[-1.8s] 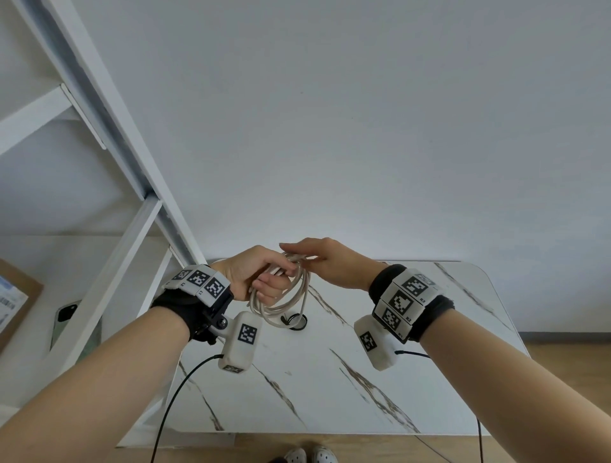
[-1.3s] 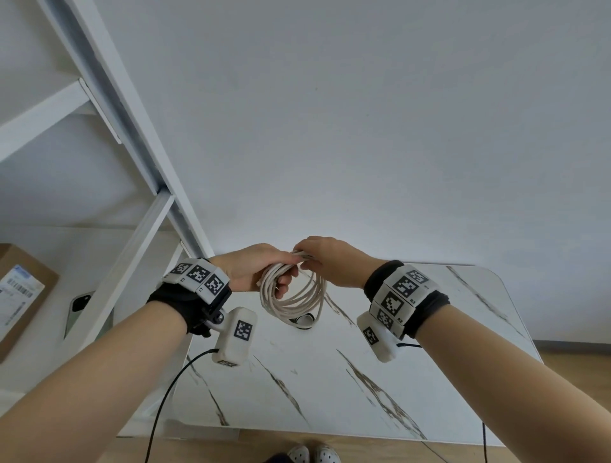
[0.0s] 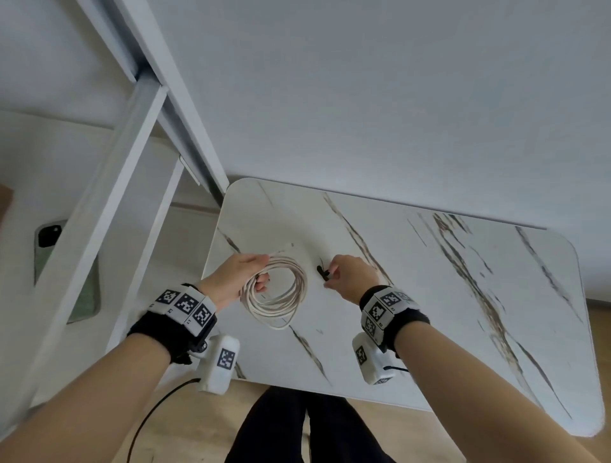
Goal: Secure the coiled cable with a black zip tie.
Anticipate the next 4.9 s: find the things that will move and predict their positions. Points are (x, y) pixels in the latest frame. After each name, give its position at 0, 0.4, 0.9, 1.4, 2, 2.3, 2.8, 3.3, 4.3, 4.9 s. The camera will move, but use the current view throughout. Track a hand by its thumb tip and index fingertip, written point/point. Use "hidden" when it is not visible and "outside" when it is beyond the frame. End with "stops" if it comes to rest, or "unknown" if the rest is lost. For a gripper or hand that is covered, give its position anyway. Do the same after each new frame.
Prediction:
coiled white cable: (275, 290) (279, 290) (311, 279) (373, 259) (380, 278) (380, 279) (392, 280) (396, 278) (394, 290) (394, 280)
black strap tie: (323, 273) (323, 277) (360, 263) (409, 240) (419, 260) (416, 258) (420, 261) (420, 235) (414, 266) (415, 251)
left hand: (269, 258)/(273, 269) (273, 259)/(285, 264) (311, 241)/(319, 255) (391, 211)/(404, 204) (414, 209)/(415, 237) (408, 217)/(405, 232) (415, 222)/(406, 238) (416, 223)/(410, 240) (419, 236)/(407, 254) (415, 229)/(405, 247)
right hand: (325, 281)/(328, 272) (338, 276)/(333, 275) (360, 259)/(362, 261) (414, 228)/(406, 229) (409, 227)/(415, 230) (409, 233)/(423, 237) (417, 250)/(430, 246) (420, 251)/(451, 229) (408, 272)/(409, 246) (407, 268)/(397, 243)

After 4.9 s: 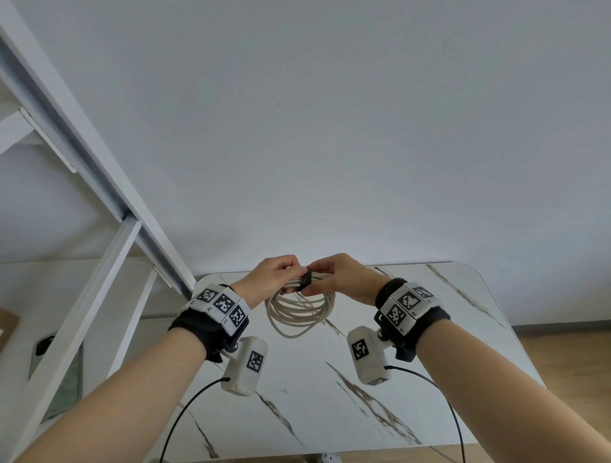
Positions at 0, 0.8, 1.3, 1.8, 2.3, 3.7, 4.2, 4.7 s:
coiled white cable: (300, 305) (300, 310) (301, 298) (300, 295) (303, 297) (294, 283) (291, 280) (298, 287)
black strap tie: (305, 281) (307, 284) (303, 259) (303, 254) (311, 261) (296, 257) (295, 253) (302, 257)
left hand: (306, 268)/(299, 280) (307, 275)/(303, 285) (304, 262)/(300, 275) (304, 262)/(304, 274) (308, 266)/(316, 268) (289, 251)/(298, 250) (291, 245)/(298, 246) (298, 250)/(288, 253)
right hand: (303, 293)/(298, 280) (306, 298)/(294, 289) (305, 285)/(301, 257) (305, 265)/(303, 249) (314, 251)/(313, 250) (304, 269)/(299, 266) (305, 269)/(294, 262) (298, 263)/(299, 247)

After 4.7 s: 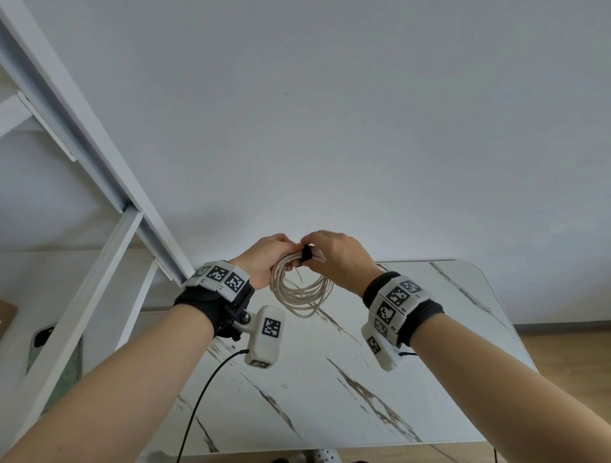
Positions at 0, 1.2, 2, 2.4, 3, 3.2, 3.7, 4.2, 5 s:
coiled white cable: (302, 284) (310, 296) (306, 281) (308, 288) (312, 293) (313, 299) (305, 296) (300, 312) (302, 305)
black strap tie: (306, 253) (316, 261) (309, 244) (324, 272) (318, 271) (315, 275) (316, 256) (321, 252) (317, 265)
left hand: (302, 246)/(293, 249) (308, 259)/(307, 260) (297, 265)/(303, 251) (298, 273)/(307, 259) (295, 279)/(310, 275) (303, 276)/(304, 285) (300, 268)/(314, 256) (313, 278)/(325, 281) (311, 269)/(317, 272)
right hand: (303, 259)/(304, 243) (305, 273)/(316, 266) (326, 276)/(323, 257) (325, 283)/(324, 264) (321, 273)/(320, 267) (317, 273)/(313, 265) (324, 238)/(321, 239) (334, 233)/(332, 229) (313, 265)/(312, 261)

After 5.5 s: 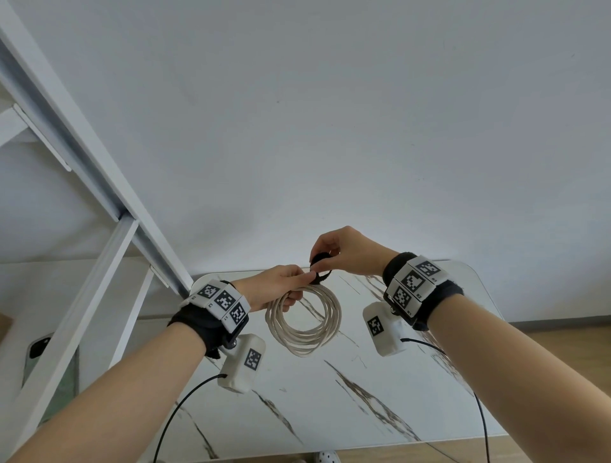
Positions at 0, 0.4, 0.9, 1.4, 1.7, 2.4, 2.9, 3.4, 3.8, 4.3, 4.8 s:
coiled white cable: (304, 319) (307, 319) (308, 320) (309, 304) (305, 302) (299, 286) (297, 282) (290, 279) (289, 292) (301, 303) (305, 312)
black strap tie: (321, 267) (320, 267) (320, 267) (321, 278) (311, 290) (307, 276) (303, 256) (294, 254) (304, 262) (319, 271) (320, 279)
left hand: (315, 273)/(306, 285) (320, 281)/(313, 276) (317, 278)/(307, 285) (313, 263)/(315, 274) (311, 263)/(309, 279) (301, 249)/(303, 266) (295, 252)/(305, 260) (290, 248)/(297, 252) (295, 262)/(297, 260) (311, 276)/(315, 270) (315, 281)/(325, 270)
right hand: (312, 267)/(313, 263) (310, 274)/(314, 266) (324, 259)/(318, 257) (321, 283)/(318, 285) (326, 283)/(324, 277) (301, 281)/(318, 272) (319, 259)/(317, 262) (333, 291)/(321, 286) (317, 246)/(316, 251) (327, 250)/(322, 257) (321, 264)/(320, 271)

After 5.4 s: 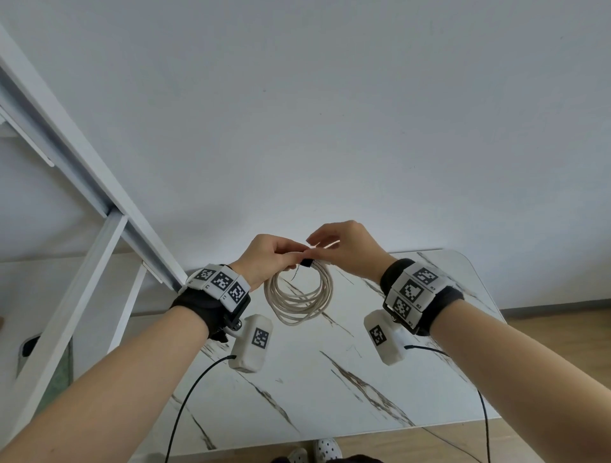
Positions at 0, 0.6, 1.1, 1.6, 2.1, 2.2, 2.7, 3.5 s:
coiled white cable: (299, 291) (298, 292) (296, 297) (303, 287) (304, 287) (303, 280) (297, 262) (309, 308)
black strap tie: (306, 262) (304, 257) (301, 261) (306, 253) (305, 252) (302, 249) (286, 237) (298, 291)
left hand: (305, 256)/(311, 251) (298, 257)/(301, 258) (297, 261)/(299, 261) (300, 252)/(301, 258) (300, 252)/(303, 256) (297, 248)/(300, 251) (281, 240)/(286, 237) (295, 296)/(298, 291)
right hand: (305, 252)/(309, 245) (303, 261)/(302, 256) (300, 268)/(300, 257) (299, 255)/(305, 249) (300, 259)/(302, 249) (301, 260)/(305, 234) (315, 254)/(314, 244) (322, 301)/(322, 292)

